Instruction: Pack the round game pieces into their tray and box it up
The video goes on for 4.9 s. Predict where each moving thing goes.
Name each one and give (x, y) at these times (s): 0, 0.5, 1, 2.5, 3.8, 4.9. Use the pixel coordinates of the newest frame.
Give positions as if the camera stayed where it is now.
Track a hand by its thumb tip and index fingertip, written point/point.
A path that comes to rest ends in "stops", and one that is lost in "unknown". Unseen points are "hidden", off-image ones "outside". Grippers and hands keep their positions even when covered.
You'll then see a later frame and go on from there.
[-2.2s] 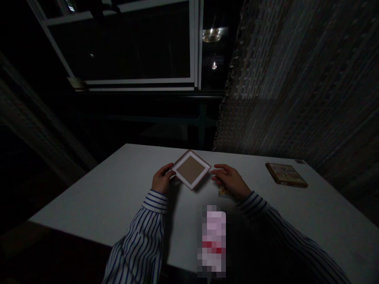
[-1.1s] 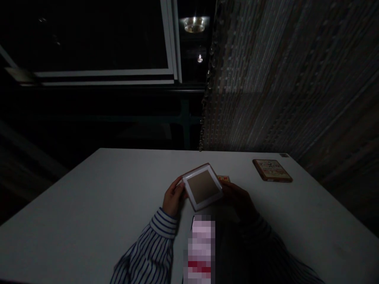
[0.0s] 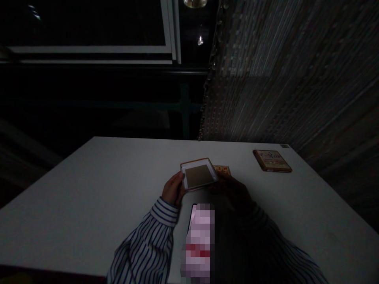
Chinese chess box lid: (198, 175) (198, 173) (200, 176) (207, 151) (209, 163) (206, 163)
left hand: (185, 173)/(187, 171) (183, 174)/(181, 167) (183, 174)/(185, 168) (193, 151)/(194, 143) (201, 160)/(204, 152) (194, 151)/(196, 149)
right hand: (217, 174)/(209, 169) (212, 178)/(208, 172) (223, 186)/(217, 177) (224, 156)/(221, 145) (220, 159)/(215, 150) (224, 154)/(219, 149)

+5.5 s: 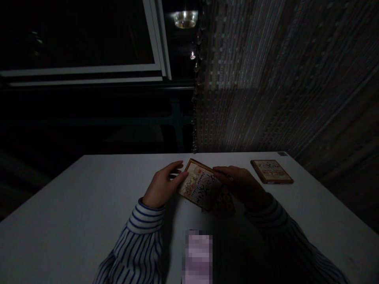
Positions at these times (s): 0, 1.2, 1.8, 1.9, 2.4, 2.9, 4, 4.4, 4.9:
Chinese chess box lid: (200, 185) (198, 179) (203, 183) (204, 184) (206, 187) (204, 196) (202, 185) (204, 180) (209, 174)
left hand: (186, 173)/(184, 162) (182, 170)/(181, 165) (185, 172)/(185, 170) (186, 175)/(187, 173) (189, 176)/(189, 171) (199, 179)/(200, 168) (187, 171)/(187, 164) (190, 173)/(188, 160) (194, 178)/(195, 173)
right hand: (217, 175)/(211, 172) (221, 171)/(217, 160) (218, 173)/(211, 165) (218, 173)/(212, 165) (216, 175)/(212, 171) (211, 184)/(202, 175) (218, 172)/(214, 164) (222, 169)/(218, 161) (227, 163)/(225, 156)

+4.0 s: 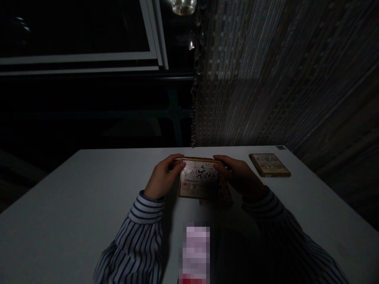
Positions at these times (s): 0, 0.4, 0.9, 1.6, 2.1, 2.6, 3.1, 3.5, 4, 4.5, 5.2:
Chinese chess box lid: (200, 178) (202, 173) (207, 167) (206, 164) (208, 166) (210, 172) (210, 174) (209, 176) (208, 177) (209, 180) (213, 177)
left hand: (185, 164)/(185, 157) (188, 166)/(186, 153) (192, 171)/(193, 166) (191, 171)/(191, 164) (195, 173)/(194, 167) (198, 181)/(198, 175) (199, 189)/(198, 179) (197, 186)/(195, 179) (194, 185)/(196, 182) (195, 186)/(197, 185) (192, 185)/(187, 173)
right hand: (216, 165)/(213, 157) (220, 162)/(216, 154) (226, 156)/(224, 148) (227, 166)/(228, 152) (232, 184)/(228, 170) (231, 189)/(227, 176) (231, 189)/(227, 179) (231, 190)/(227, 177) (230, 196)/(228, 181) (229, 197)/(225, 186) (233, 196)/(229, 185)

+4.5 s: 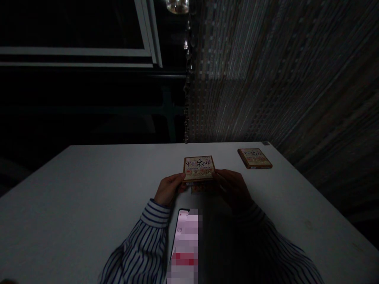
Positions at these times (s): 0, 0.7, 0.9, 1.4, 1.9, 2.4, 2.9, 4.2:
Chinese chess box lid: (199, 170) (203, 167) (203, 167) (202, 167) (206, 159) (206, 154) stops
left hand: (186, 175)/(189, 175) (184, 174)/(179, 164) (190, 183)/(187, 166) (188, 177)/(189, 166) (191, 163)/(191, 154) (193, 153)/(192, 147) (194, 151)/(195, 147) (194, 153)/(194, 150)
right hand: (216, 184)/(213, 174) (220, 183)/(216, 173) (221, 182)/(218, 172) (219, 181)/(216, 169) (224, 166)/(220, 154) (224, 154)/(220, 145) (221, 152)/(218, 144) (218, 154)/(216, 148)

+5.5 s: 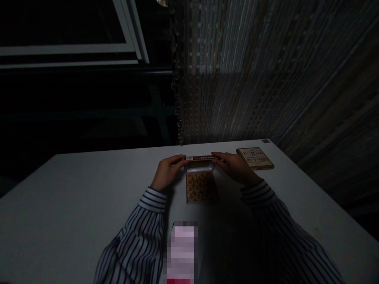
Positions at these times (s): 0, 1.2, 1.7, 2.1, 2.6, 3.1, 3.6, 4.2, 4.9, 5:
Chinese chess box lid: (200, 163) (199, 163) (199, 164) (200, 164) (201, 166) (201, 168) (201, 170) (202, 172) (202, 177) (202, 177)
left hand: (187, 161)/(187, 157) (186, 161)/(187, 158) (186, 162)/(186, 159) (186, 164)/(187, 161) (186, 166)/(186, 163) (186, 170)/(187, 164) (186, 173)/(188, 167) (187, 178)/(188, 169) (187, 181)/(189, 174) (187, 182)/(189, 174)
right hand: (215, 160)/(211, 154) (214, 161)/(210, 154) (214, 162)/(210, 155) (214, 163)/(210, 157) (215, 165)/(210, 159) (216, 169)/(211, 161) (216, 171)/(211, 164) (218, 174)/(213, 167) (218, 180)/(213, 171) (219, 180)/(213, 172)

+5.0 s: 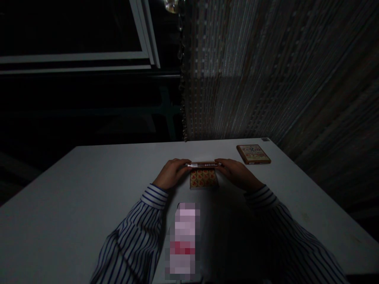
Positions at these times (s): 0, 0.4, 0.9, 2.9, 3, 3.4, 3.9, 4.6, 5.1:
Chinese chess box lid: (204, 165) (204, 166) (203, 168) (203, 171) stops
left hand: (191, 168)/(193, 163) (192, 171)/(194, 166) (192, 173)/(195, 168) (193, 180)/(196, 173) (193, 180)/(196, 174) (193, 181)/(196, 175) (193, 183)/(195, 176) (192, 184)/(195, 178) (192, 186)/(196, 181)
right hand: (218, 168)/(214, 162) (218, 171)/(214, 165) (218, 173)/(214, 166) (220, 178)/(215, 173) (220, 179)/(216, 173) (220, 180)/(216, 175) (220, 183)/(216, 176) (220, 184)/(215, 177) (221, 185)/(214, 178)

